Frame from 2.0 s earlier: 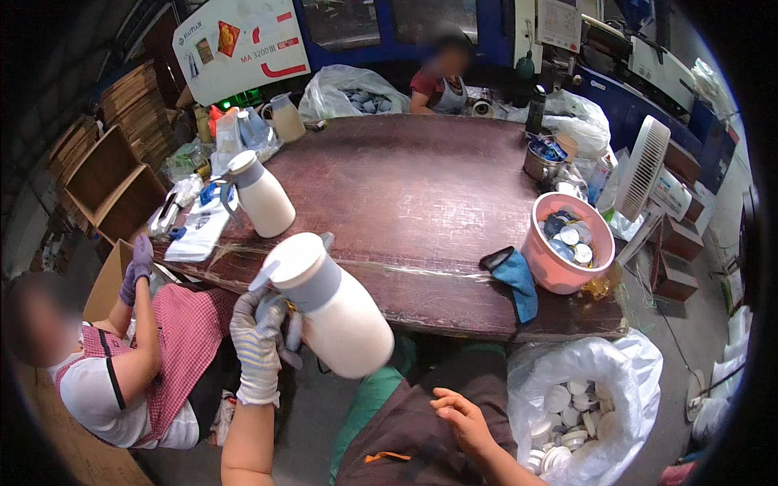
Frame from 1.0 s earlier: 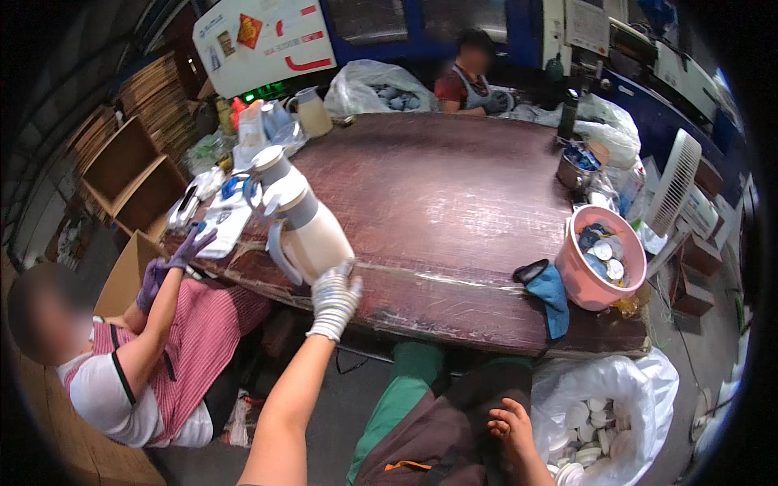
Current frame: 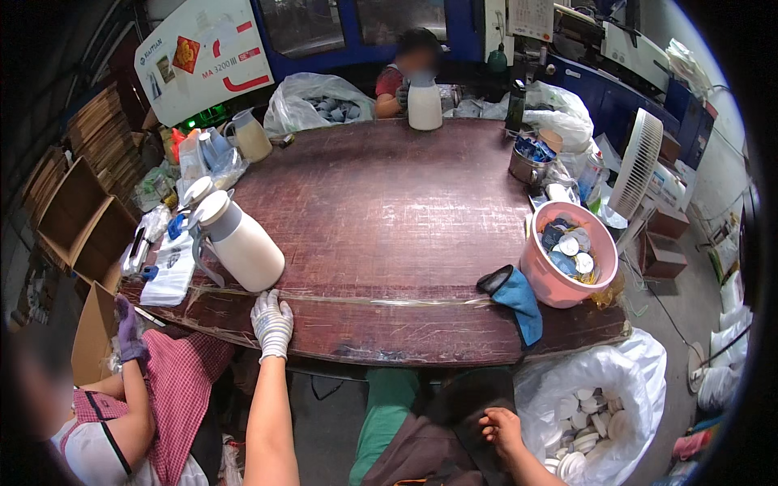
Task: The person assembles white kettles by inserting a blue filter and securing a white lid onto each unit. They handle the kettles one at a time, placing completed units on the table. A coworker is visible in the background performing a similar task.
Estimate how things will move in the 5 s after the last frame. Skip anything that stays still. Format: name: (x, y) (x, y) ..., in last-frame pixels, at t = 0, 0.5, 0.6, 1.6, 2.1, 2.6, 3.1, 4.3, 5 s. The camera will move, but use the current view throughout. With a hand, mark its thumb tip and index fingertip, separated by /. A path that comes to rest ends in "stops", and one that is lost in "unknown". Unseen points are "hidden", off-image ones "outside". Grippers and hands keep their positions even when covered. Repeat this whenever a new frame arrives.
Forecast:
white kettle with grey handle: (424, 103) (424, 103) (424, 103) (432, 276) (488, 444) (499, 450) (492, 456) (428, 478) outside
left hand: (285, 304)/(274, 292) (341, 317)/(333, 300) (353, 319)/(345, 302) (353, 313)/(347, 304) (441, 414)/(436, 409) (454, 432)/(455, 417) (465, 440)/(465, 423) (473, 409)/(474, 399) (469, 404)/(470, 397)
right hand: (493, 414)/(487, 412) (482, 352)/(476, 348) (479, 298)/(477, 285) (491, 261)/(500, 251) (567, 403)/(572, 393) (593, 402)/(595, 397) (524, 438)/(537, 415) (493, 421)/(494, 386) outside/(458, 472)

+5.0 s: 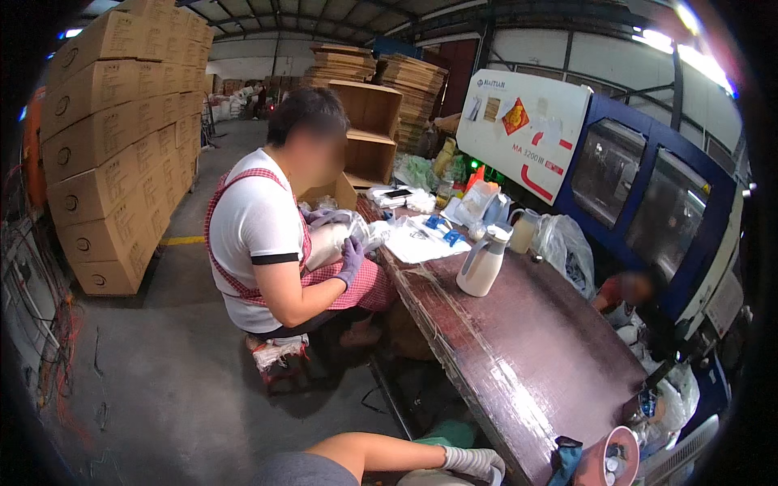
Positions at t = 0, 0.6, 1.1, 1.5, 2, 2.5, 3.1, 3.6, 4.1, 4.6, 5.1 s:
white kettle with grey handle: (432, 480) (457, 480) (482, 479) (505, 471) (501, 465) (485, 470) (471, 482) (474, 481) (484, 478) (473, 472) (464, 478)
white round kettle lid: hidden hidden (526, 449) (541, 443) (537, 437) (527, 441) (525, 450) (526, 441) (531, 442) (512, 447) (505, 455)
round blue and white tag with gold string: hidden hidden hidden (609, 477) (623, 452) (481, 469) hidden hidden (517, 457) (498, 484) outside
left hand: (493, 482)/(496, 480) outside (499, 475)/(495, 478) (502, 468)/(498, 472) (500, 448)/(494, 466) (484, 450)/(481, 462) (498, 442)/(500, 441) (506, 461)/(518, 453) (510, 463)/(517, 444) (485, 452)/(487, 440) (479, 461)/(478, 447)
right hand: outside outside/(519, 478) outside (611, 473)/(613, 473) (622, 461)/(615, 463) (485, 481)/(481, 482) (527, 472)/(525, 463) (509, 467)/(521, 455) (532, 458)/(539, 449) (505, 485)/(505, 479) outside

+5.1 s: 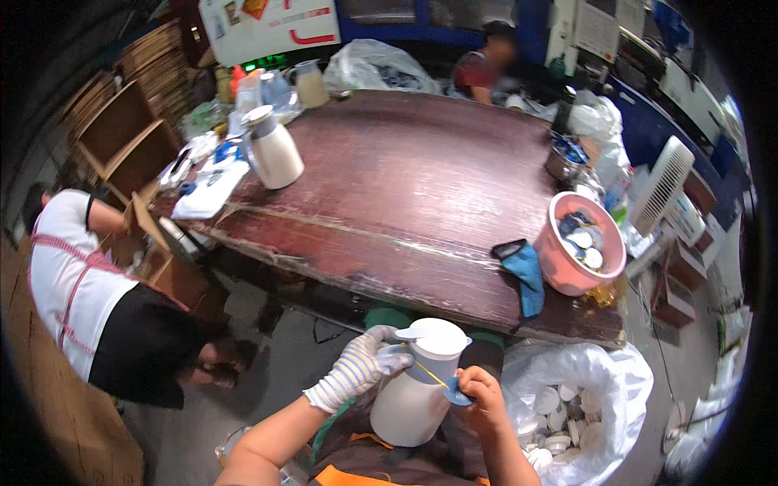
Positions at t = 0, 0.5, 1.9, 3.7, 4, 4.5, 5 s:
white kettle with grey handle: (416, 388) (324, 281) (270, 145) stops
white kettle with grey handle: hidden hidden hidden (470, 98) (470, 98) (468, 127) (408, 331)
white round kettle lid: (436, 335) (317, 217) (255, 111) stops
round blue and white tag with gold string: (458, 391) (299, 235) hidden hidden hidden hidden hidden
left hand: (414, 361)/(403, 340) (295, 267)/(281, 249) (296, 199)/(278, 192) (358, 229)/(354, 226) (360, 231)/(356, 227) (365, 234)/(361, 229) (430, 305)/(439, 293)
right hand: (467, 383)/(466, 386) (483, 368)/(467, 359) (478, 295)/(477, 291) (470, 290)/(472, 283) (493, 222)/(497, 205) (515, 151)/(528, 135) (504, 367)/(512, 345)

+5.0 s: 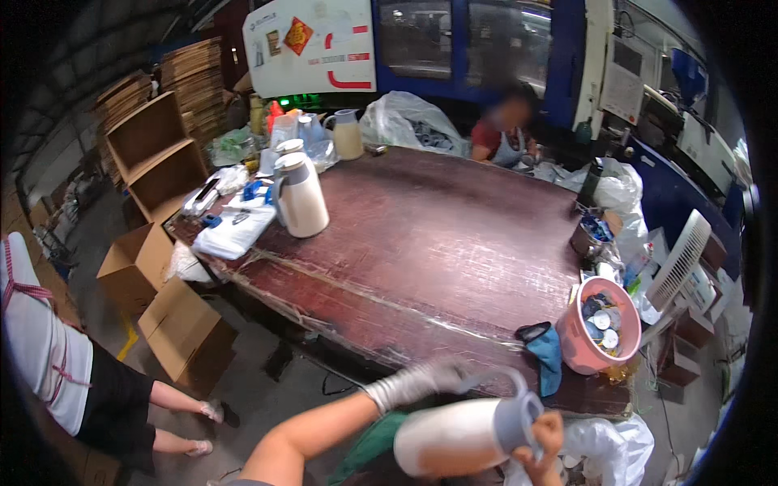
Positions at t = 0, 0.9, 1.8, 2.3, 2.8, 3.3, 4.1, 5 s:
white kettle with grey handle: (463, 436) (426, 468) (462, 462) (473, 456) (436, 458) (438, 462) (484, 423) (475, 420)
white round kettle lid: hidden hidden (501, 458) (509, 435) (506, 441) (505, 445) (501, 390) (486, 377)
left hand: (453, 383)/(463, 372) (457, 424)/(464, 413) (451, 469)/(463, 451) (466, 461)/(473, 442) (478, 478)/(492, 451) (474, 461)/(481, 437) (466, 451)/(467, 453) (473, 421)/(476, 429)
right hand: (520, 444)/(529, 425) (552, 485)/(565, 477) (478, 471)/(504, 431) (492, 444)/(514, 416) (500, 428)/(508, 413) (496, 448)/(507, 424) (584, 338)/(582, 335) (626, 317)/(627, 310)

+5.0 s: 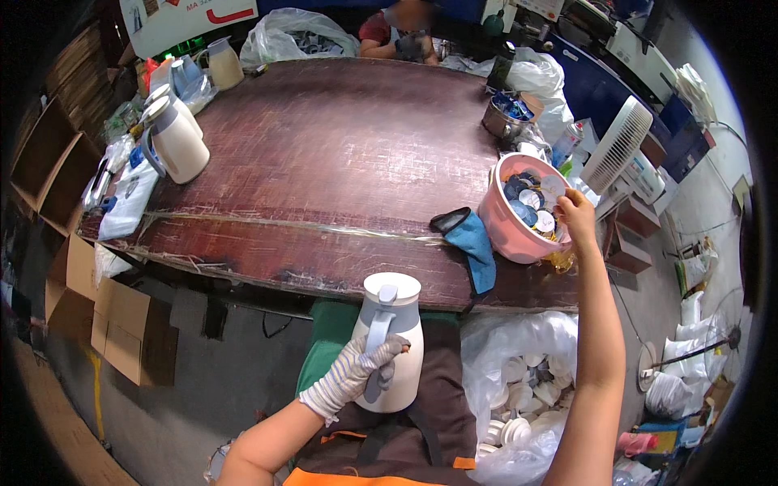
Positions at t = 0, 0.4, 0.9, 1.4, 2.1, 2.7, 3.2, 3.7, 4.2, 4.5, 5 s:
white kettle with grey handle: (389, 346) (385, 348) (383, 348) (381, 348) (368, 377) (236, 237) (175, 170) stops
white round kettle lid: (391, 287) (388, 290) (391, 291) (383, 288) (362, 327) (200, 178) (150, 133) stops
round blue and white tag with gold string: (546, 221) (460, 307) (358, 331) (370, 330) (432, 346) (197, 247) hidden hidden hidden hidden hidden
left hand: (396, 342)/(405, 349) (363, 337)/(375, 336) (352, 325)/(353, 325) (364, 348)/(373, 329) (349, 360)/(347, 341) (203, 247)/(196, 235) (204, 253)/(192, 248) (333, 350)/(330, 349) (336, 337)/(335, 329) (305, 248)/(303, 232) (396, 94)/(386, 88)
right hand: (562, 197)/(562, 190) (482, 295)/(476, 288) (419, 363)/(411, 360) (390, 347)/(383, 312) (449, 336)/(441, 330) (422, 378)/(416, 369) (438, 381)/(436, 376) (386, 382)/(388, 383) (413, 333)/(413, 330) (424, 338)/(422, 334) (415, 358)/(416, 352)

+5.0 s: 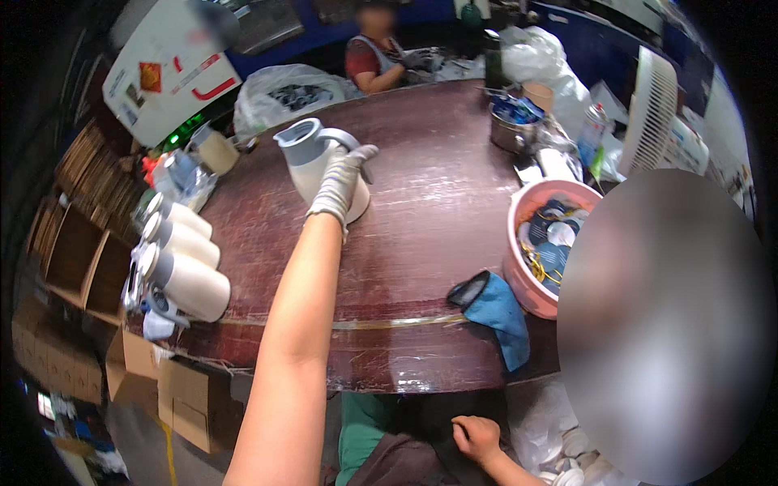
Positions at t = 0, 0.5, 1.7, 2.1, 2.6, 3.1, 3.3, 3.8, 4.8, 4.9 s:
white kettle with grey handle: (321, 171) (314, 368) outside (401, 483) outside outside outside (395, 485) (408, 475) (411, 470)
white round kettle lid: hidden hidden (476, 463) (444, 444) (444, 464) outside outside (444, 468) (413, 397) (419, 394)
left hand: (372, 150)/(361, 144) (230, 319)/(242, 296) (400, 479)/(405, 458) (399, 470)/(396, 448) (406, 482)/(407, 457) (407, 449)/(419, 422) (437, 444)/(448, 428) (401, 450)/(405, 430) (415, 465)/(427, 452) (419, 461)/(431, 448)
right hand: (455, 427)/(456, 422) (554, 423)/(556, 417) outside/(469, 474) outside/(440, 473) (423, 481)/(447, 435) outside outside outside/(427, 450) (547, 249)/(551, 237) (546, 254)/(554, 233)

